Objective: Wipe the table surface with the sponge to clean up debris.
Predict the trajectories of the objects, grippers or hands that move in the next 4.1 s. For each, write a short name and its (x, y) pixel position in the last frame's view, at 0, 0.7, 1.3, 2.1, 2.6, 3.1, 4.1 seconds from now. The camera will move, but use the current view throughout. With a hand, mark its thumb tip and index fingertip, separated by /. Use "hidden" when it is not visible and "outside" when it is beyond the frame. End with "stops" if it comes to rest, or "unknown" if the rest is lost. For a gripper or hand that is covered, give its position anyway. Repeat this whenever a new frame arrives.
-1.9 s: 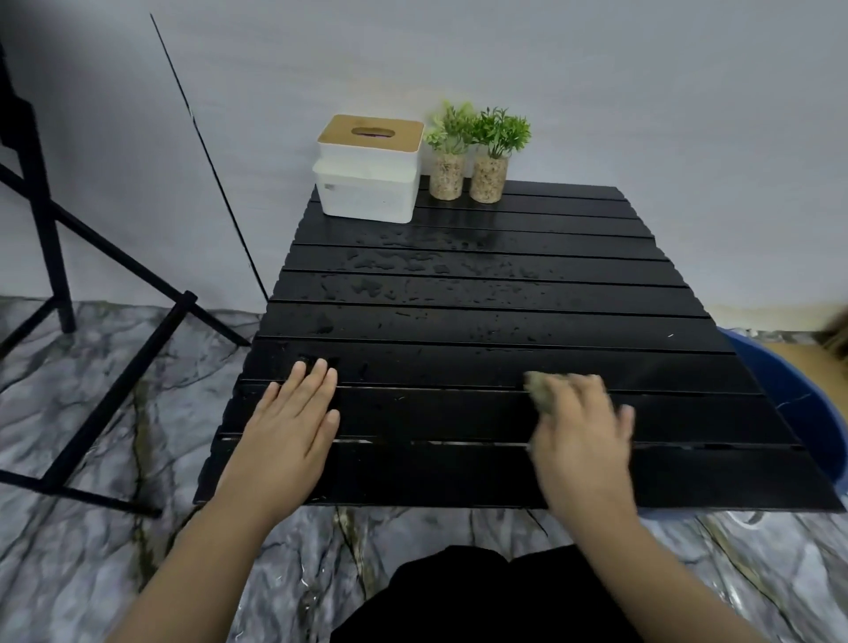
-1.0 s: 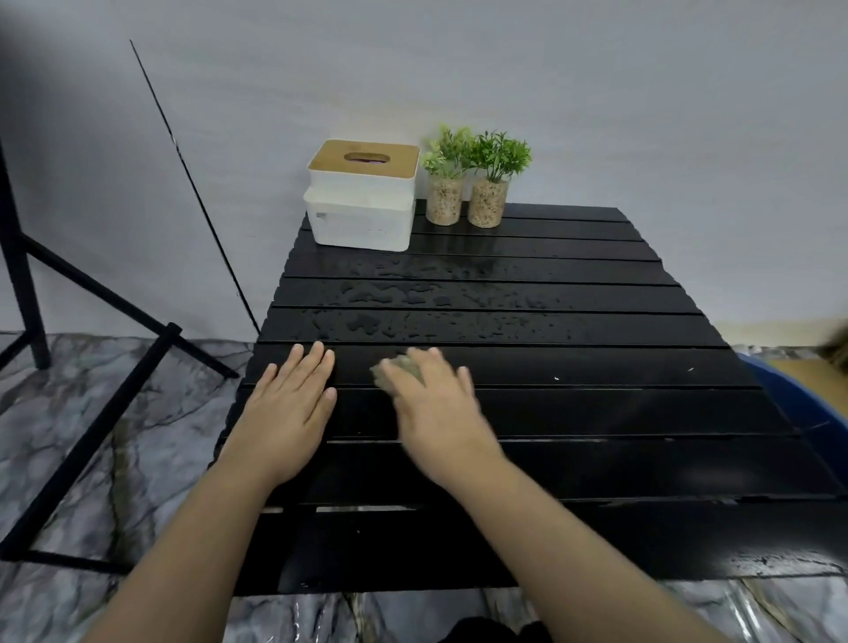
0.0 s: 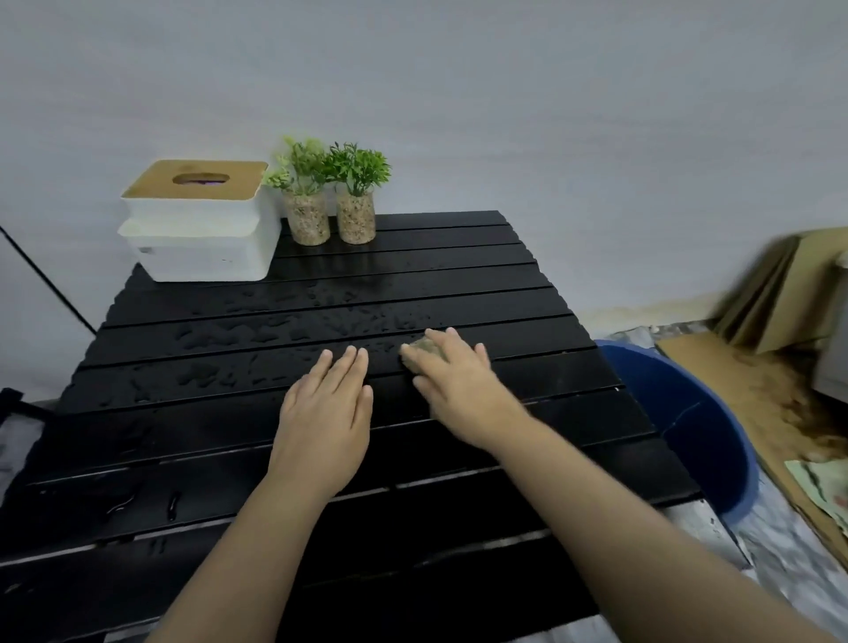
gray-green sponge: (424, 350) (462, 306) (324, 308) (139, 410) (132, 352) (122, 404) outside
left hand: (365, 379)/(359, 336) (260, 354)/(256, 318) (104, 373)/(122, 337) outside/(89, 590) outside/(72, 594) outside/(70, 600) (86, 452)/(126, 401)
right hand: (422, 371)/(407, 337) (445, 320)/(435, 296) (312, 321)/(311, 294) (162, 416)/(125, 391) (140, 368)/(112, 346) (140, 420)/(111, 394) outside

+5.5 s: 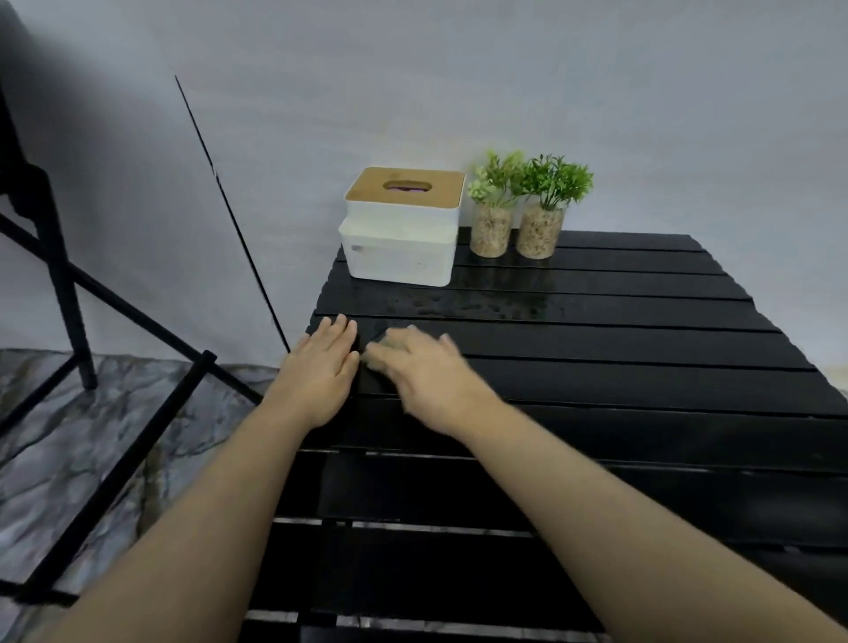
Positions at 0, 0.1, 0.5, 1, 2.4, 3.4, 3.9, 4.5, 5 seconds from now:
gray-green sponge: (380, 351) (459, 307) (559, 291) (584, 280) (605, 274) (647, 423) (734, 528) outside outside
left hand: (356, 348)/(352, 313) (355, 348)/(352, 313) (453, 318)/(449, 287) (555, 295)/(547, 267) (571, 288)/(563, 262) (567, 402)/(549, 357) (627, 535)/(598, 461) (733, 600)/(685, 508) (718, 444)/(681, 385)
right hand: (395, 366)/(366, 341) (470, 322)/(450, 296) (575, 308)/(553, 277) (600, 290)/(575, 271) (608, 289)/(593, 270) (667, 451)/(647, 405) (782, 584)/(724, 529) outside outside/(830, 388)

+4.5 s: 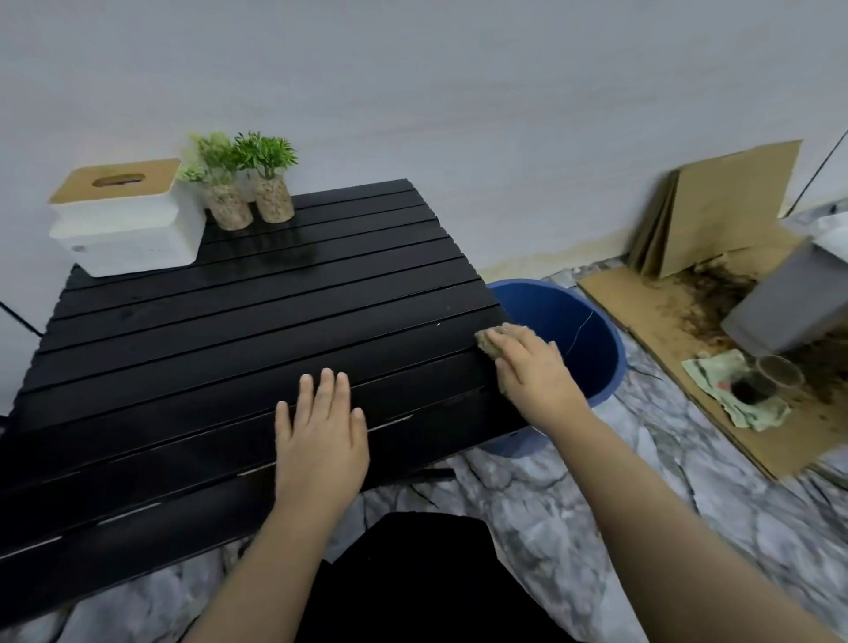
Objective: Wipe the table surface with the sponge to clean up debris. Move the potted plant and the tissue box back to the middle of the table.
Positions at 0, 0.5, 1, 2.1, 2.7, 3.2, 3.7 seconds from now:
gray-green sponge: (492, 341) (519, 338) stops
light green potted plant: (223, 188) (223, 188) (223, 188) (339, 169) (329, 162) stops
dark green potted plant: (270, 182) (270, 182) (270, 182) (385, 168) stops
white tissue box with wooden lid: (127, 219) (127, 219) (127, 219) (127, 219) (127, 219) (134, 223) (292, 215)
left hand: (352, 402)/(335, 363) (359, 319)/(341, 289) (243, 217)/(205, 206) (357, 182)/(325, 168) (168, 225)/(168, 221) (34, 172)/(67, 186) (228, 183)/(257, 193)
right hand: (500, 354)/(488, 326) (411, 284)/(411, 265) (275, 201)/(296, 184) (369, 184)/(385, 167) (242, 197)/(244, 195) (125, 176)/(148, 171) (318, 167)/(315, 171)

